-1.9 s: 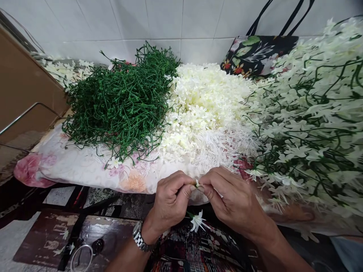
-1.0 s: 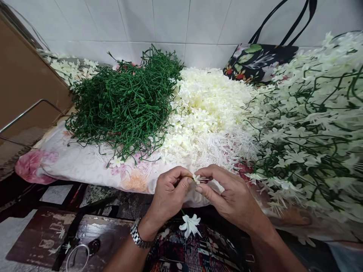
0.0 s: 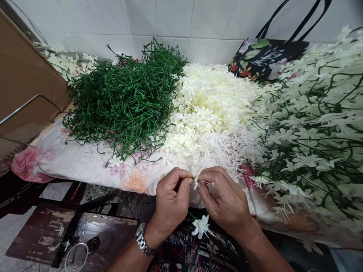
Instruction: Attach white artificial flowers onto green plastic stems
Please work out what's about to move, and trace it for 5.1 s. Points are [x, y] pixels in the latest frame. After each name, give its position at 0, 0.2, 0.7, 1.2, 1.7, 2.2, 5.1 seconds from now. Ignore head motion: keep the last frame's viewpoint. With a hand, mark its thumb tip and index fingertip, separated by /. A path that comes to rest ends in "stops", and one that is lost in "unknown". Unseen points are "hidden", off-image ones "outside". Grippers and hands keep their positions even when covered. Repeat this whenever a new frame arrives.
left hand: [188, 177]/[193, 184] [187, 176]/[191, 184] [187, 175]/[191, 184] [187, 180]/[195, 183] [187, 179]/[196, 183] [186, 180]/[194, 188] [228, 173]/[236, 175]
right hand: [202, 180]/[197, 182] [202, 178]/[196, 179] [200, 178]/[194, 181] [200, 176]/[198, 181] [199, 177]/[197, 182] [198, 177]/[195, 180] [329, 180]/[332, 180]

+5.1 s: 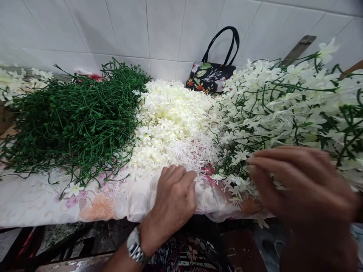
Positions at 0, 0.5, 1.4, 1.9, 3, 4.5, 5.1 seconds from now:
forked green plastic stem: hidden hidden [181, 202] [165, 202] [151, 202] [151, 226] [152, 230]
left hand: [189, 179]/[197, 180] [198, 173]/[204, 180] [158, 187]/[170, 183] [155, 190]/[154, 187] [144, 169]/[155, 169] [159, 192]/[163, 180] [163, 195]/[163, 196]
right hand: [248, 173]/[248, 173] [221, 181]/[211, 177] [204, 191]/[195, 186] [177, 202]/[169, 204] [182, 183]/[178, 189] [170, 192]/[167, 195] [170, 193]/[166, 195]

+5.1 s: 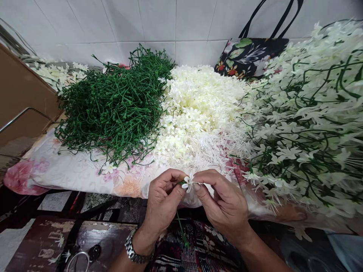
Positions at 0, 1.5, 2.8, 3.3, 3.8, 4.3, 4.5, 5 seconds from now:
forked green plastic stem: [178, 213] [176, 220] [176, 220] [176, 222] [179, 222] [181, 218] [181, 218] [183, 216]
left hand: [189, 183]/[188, 183] [185, 186]/[185, 189] [182, 185]/[190, 198] [182, 185]/[189, 199] [180, 186]/[185, 193] [181, 187]/[185, 193] [181, 187]/[185, 193] [181, 187]/[186, 196]
right hand: [196, 182]/[192, 183] [188, 191]/[184, 180] [193, 184]/[186, 190] [192, 184]/[189, 189] [194, 185]/[190, 188] [198, 185]/[194, 191] stops

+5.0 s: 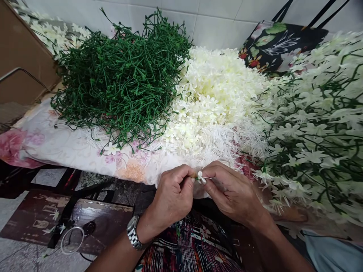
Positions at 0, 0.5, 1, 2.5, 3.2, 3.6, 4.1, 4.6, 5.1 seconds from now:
forked green plastic stem: [190, 206] [192, 207] [192, 206] [187, 210] [185, 213] [185, 212] [192, 209] [191, 212] [188, 182]
white artificial flower: [201, 178] [203, 183] [203, 180] [201, 176] [199, 178] [201, 179] [200, 181] [197, 176] [175, 166]
left hand: [189, 177]/[194, 187] [192, 182]/[197, 191] [190, 181]/[196, 190] [191, 176]/[197, 182] [189, 177]/[197, 185] [191, 177]/[195, 183] [190, 179]/[198, 184] [189, 178]/[197, 184] [178, 164]/[171, 166]
right hand: [208, 177]/[204, 182] [207, 180]/[202, 186] [210, 180]/[204, 185] [209, 176]/[204, 184] [206, 178]/[201, 186] [214, 180]/[209, 181] [209, 181]/[205, 186] [203, 174]/[200, 181] [204, 195]/[193, 185]

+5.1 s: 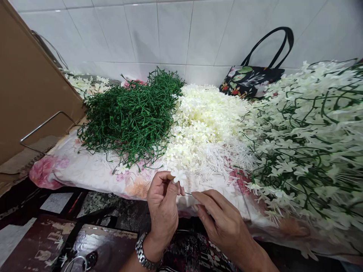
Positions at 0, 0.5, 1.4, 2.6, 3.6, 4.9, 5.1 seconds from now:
forked green plastic stem: [187, 193] [189, 192] [164, 188] [188, 185] [181, 183] [176, 173] [179, 176]
white artificial flower: [175, 180] [175, 183] [168, 178] hidden [184, 177] [181, 171] [180, 172]
white artificial flower: hidden hidden hidden [202, 183] [202, 182] [200, 175] [200, 177]
left hand: [177, 178]/[172, 180] [179, 186]/[167, 183] [182, 184]/[179, 187] [197, 186]/[198, 193] [191, 180]/[192, 187] [194, 173]/[190, 177] [193, 176]/[189, 187]
right hand: [202, 206]/[192, 197] [205, 190]/[195, 195] [198, 172]/[192, 173] [207, 182]/[202, 181] [209, 179]/[203, 183] [207, 174]/[203, 184] [207, 175]/[202, 184]

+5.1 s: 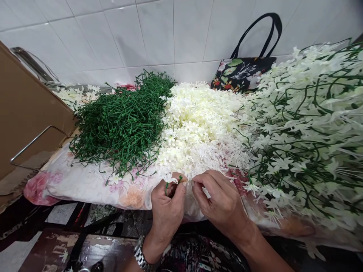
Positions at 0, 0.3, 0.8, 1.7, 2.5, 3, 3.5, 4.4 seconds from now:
forked green plastic stem: [169, 184] [165, 181] [164, 184] [170, 201] [173, 197] [175, 196] [172, 198] [178, 206]
white artificial flower: [171, 179] [170, 179] [169, 180] [172, 193] [180, 188] [181, 188] [179, 190] [187, 197]
white artificial flower: [191, 183] [190, 185] [188, 185] [194, 190] [189, 186] [187, 187] hidden hidden
left hand: [184, 182]/[180, 195] [187, 183]/[185, 180] [187, 185]/[183, 185] [183, 192]/[193, 194] [179, 192]/[180, 210] [178, 192]/[173, 207] [179, 193]/[179, 210] [183, 197]/[186, 213]
right hand: [197, 181]/[193, 190] [198, 185]/[194, 191] [190, 193]/[190, 177] [201, 190]/[198, 198] [193, 187]/[191, 194] [191, 186]/[188, 194] [199, 194]/[193, 192] [200, 195]/[196, 200]

